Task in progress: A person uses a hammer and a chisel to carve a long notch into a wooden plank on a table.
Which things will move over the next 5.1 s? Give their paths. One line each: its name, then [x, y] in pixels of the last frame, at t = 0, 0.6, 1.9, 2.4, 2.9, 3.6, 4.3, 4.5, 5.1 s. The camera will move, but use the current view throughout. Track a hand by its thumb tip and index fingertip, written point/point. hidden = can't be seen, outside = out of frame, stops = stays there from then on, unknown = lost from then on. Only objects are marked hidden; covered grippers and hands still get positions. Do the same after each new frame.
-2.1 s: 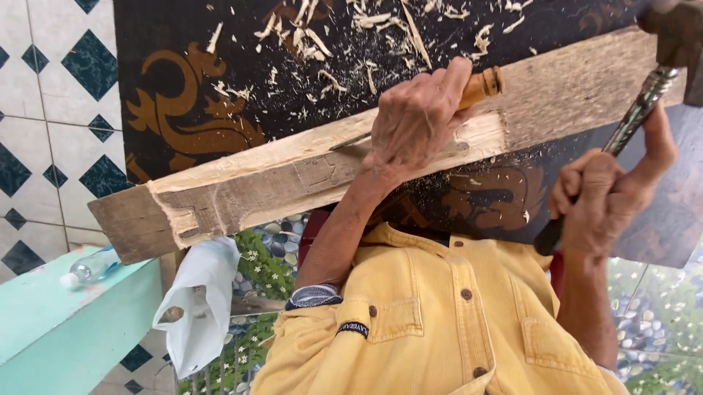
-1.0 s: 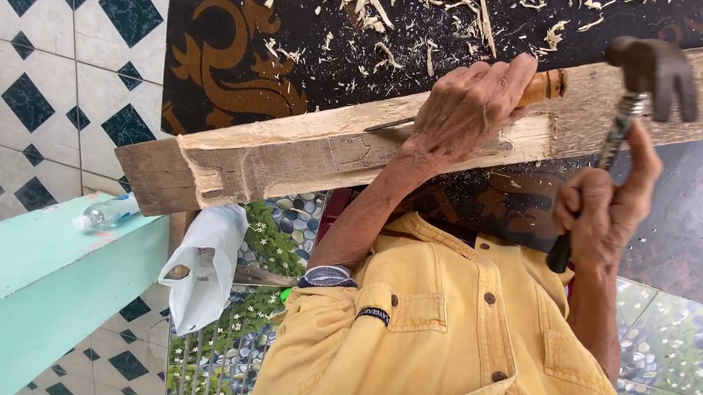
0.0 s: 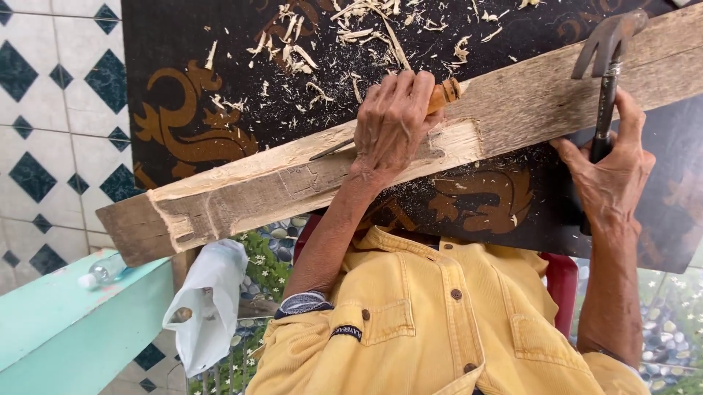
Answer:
claw hammer with black grip: [604, 115] [645, 83] [580, 113] [608, 126] [572, 120] [582, 115] [543, 128] [541, 134] [547, 142]
chisel with orange wooden handle: [395, 118] [437, 86] [436, 90] [430, 90] [429, 91] [417, 96] [441, 109] [435, 109] [414, 101]
long carved wooden plank: [401, 148] [429, 123] [386, 134] stops
left hand: [434, 91]/[424, 87] [490, 68]/[470, 54] [483, 68]/[463, 57] [482, 63]/[459, 60] [477, 66]/[458, 63] [466, 70]/[445, 70] [492, 91]/[470, 67] [475, 76]/[463, 76] [430, 59]/[440, 76]
right hand: [558, 133]/[611, 88] [586, 104]/[641, 55] [562, 137]/[585, 92] [571, 138]/[608, 99] [544, 138]/[580, 105] [555, 143]/[580, 101] [524, 148]/[541, 116] [523, 146]/[536, 113] [528, 149]/[539, 116]

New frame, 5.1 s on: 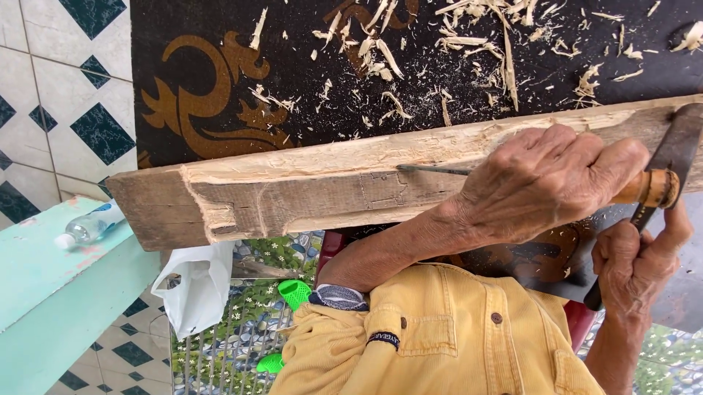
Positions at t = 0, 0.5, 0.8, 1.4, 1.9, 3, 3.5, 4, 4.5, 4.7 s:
claw hammer with black grip: [645, 211] [654, 199] outside [649, 223] [635, 197] [636, 192] [636, 192] [636, 192] [622, 178] [618, 174]
chisel with orange wooden handle: [555, 179] [549, 163] [538, 158] [515, 155] [514, 151] [505, 136] [504, 138] [507, 139] [525, 168] [539, 161]
left hand: [603, 137]/[606, 159] [628, 162]/[605, 139] [610, 155]/[591, 134] [588, 146]/[572, 131] [586, 149]/[577, 126] [545, 129]/[543, 127] [541, 131]/[541, 131] [547, 131]/[545, 132] [605, 169]/[572, 150] [627, 163]/[604, 146]
right hand: [630, 222]/[661, 193] [636, 228]/[684, 200] outside [626, 253]/[689, 238] [614, 230]/[660, 198] unknown

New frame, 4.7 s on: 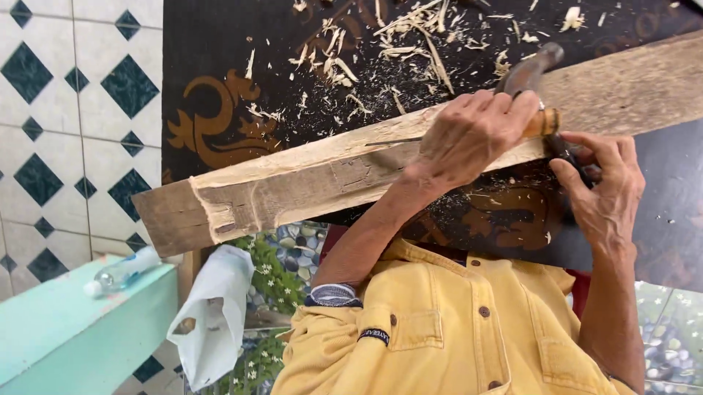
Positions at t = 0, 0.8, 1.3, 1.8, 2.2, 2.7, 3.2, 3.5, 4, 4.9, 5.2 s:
claw hammer with black grip: [555, 140] [571, 158] [570, 161] [561, 150] [694, 141] outside [660, 146] [647, 160] [611, 153] [569, 160] [540, 156]
chisel with orange wooden handle: [475, 131] [473, 127] [470, 127] [475, 123] [469, 121] [461, 120] [455, 116] [455, 117] [450, 121] [441, 122] [439, 115]
left hand: [538, 116]/[516, 107] [515, 93]/[504, 103] [500, 86]/[500, 104] [527, 113]/[504, 95] [516, 111]/[493, 96] [512, 113]/[484, 93] [504, 107]/[480, 90] [506, 111]/[480, 86] [501, 107]/[473, 92] [483, 105]/[459, 93] [488, 110]/[458, 91]
right hand: [556, 159]/[567, 134] [566, 170]/[578, 152] [560, 169]/[576, 153] [556, 165]/[571, 144] [642, 180]/[677, 153] [672, 189]/[689, 203] [613, 176]/[662, 148] [610, 173]/[625, 155] [577, 173]/[577, 183] [556, 189]/[571, 150] [539, 182]/[555, 167]

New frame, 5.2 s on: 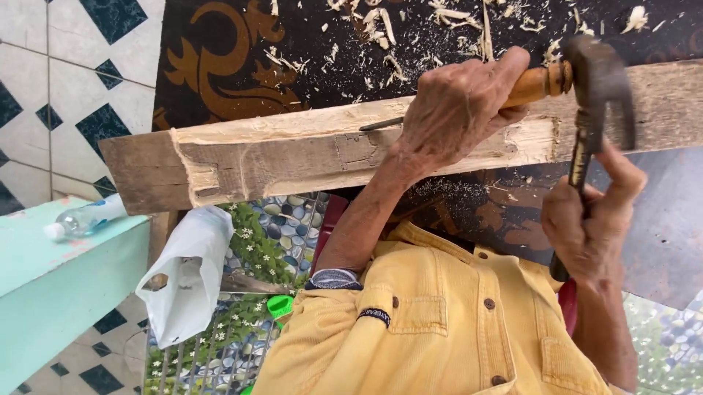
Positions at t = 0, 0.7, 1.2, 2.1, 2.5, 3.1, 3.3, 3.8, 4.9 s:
claw hammer with black grip: [580, 159] [650, 206] [564, 162] [643, 148] [605, 139] [645, 129] [675, 135] [673, 141] [651, 191]
chisel with orange wooden handle: [481, 99] [476, 103] [472, 108] [458, 107] [463, 110] [534, 102] [570, 101] [587, 100] [556, 99]
long carved wooden plank: [428, 137] [428, 137] [428, 137] [428, 137] [438, 135] [473, 128] [497, 122] [496, 126] [463, 156]
left hand: [535, 101]/[509, 76] [529, 105]/[504, 80] [523, 104]/[499, 84] [506, 107]/[492, 90] [509, 103]/[500, 87] [588, 81]/[572, 75] [619, 63]/[609, 79] [630, 64]/[627, 76] [595, 60]/[586, 79]
right hand: [575, 186]/[608, 172] [632, 180]/[638, 205] [561, 188]/[618, 161] [593, 171]/[661, 136] [560, 158]/[612, 122] [594, 148]/[657, 120] [621, 148]/[679, 120] [622, 145]/[679, 115] [618, 169]/[644, 171]

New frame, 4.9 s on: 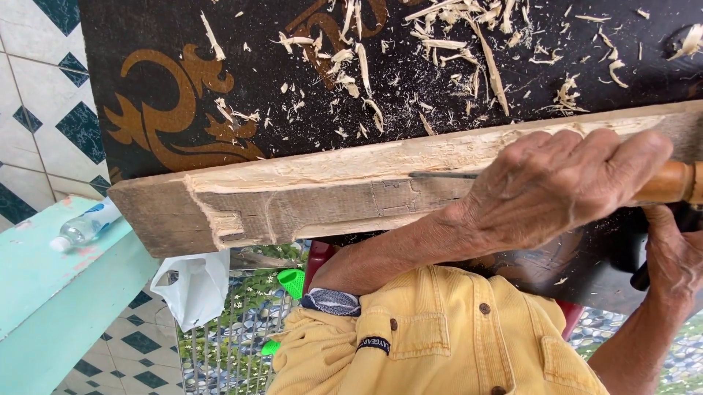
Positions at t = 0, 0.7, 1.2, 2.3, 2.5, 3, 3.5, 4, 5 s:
claw hammer with black grip: [681, 219] outside outside [633, 208] [634, 196] outside outside [650, 267] [665, 257]
chisel with orange wooden handle: [577, 179] [570, 155] [562, 151] [557, 172] [558, 165] [556, 164] [545, 159] [538, 158] [555, 174]
left hand: [637, 141]/[620, 160] [641, 155]/[618, 140] [638, 157]/[606, 134] [636, 173]/[613, 165] [638, 174]/[614, 152] [628, 167]/[608, 150] [620, 163]/[595, 144] [619, 168]/[595, 141] [631, 175]/[607, 163]
right hand: [647, 189]/[678, 193] outside outside [613, 217]/[659, 185] [612, 214]/[660, 180] outside outside [625, 281]/outside [640, 269]/[691, 250]

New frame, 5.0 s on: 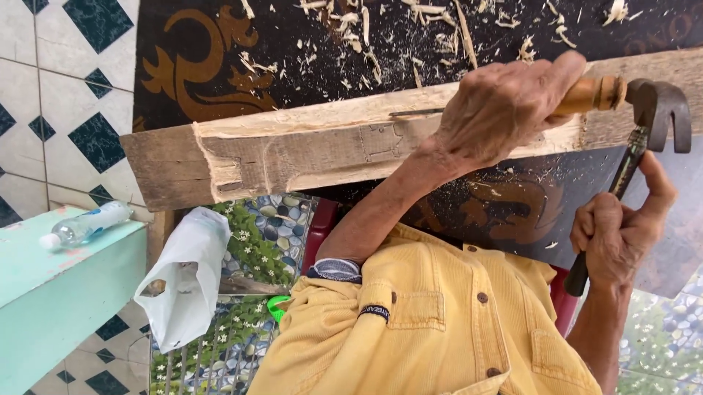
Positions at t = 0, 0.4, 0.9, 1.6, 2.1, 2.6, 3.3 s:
claw hammer with black grip: [624, 176] [653, 167] [621, 154] [657, 179] [597, 156] stops
chisel with orange wooden handle: [522, 102] [526, 111] [519, 101] [512, 98] [501, 101] [498, 95] [485, 162]
left hand: [579, 94]/[558, 80] [583, 101]/[562, 83] [571, 91]/[553, 78] [564, 94]/[545, 73] [557, 96]/[537, 76] [549, 86]/[529, 70] [532, 154]/[513, 167]
right hand: [607, 194]/[641, 162] [635, 184]/[678, 149] [601, 185]/[638, 150] [630, 178]/[624, 200] [572, 181]/[606, 156] [573, 171]/[603, 132] [575, 171]/[607, 131]

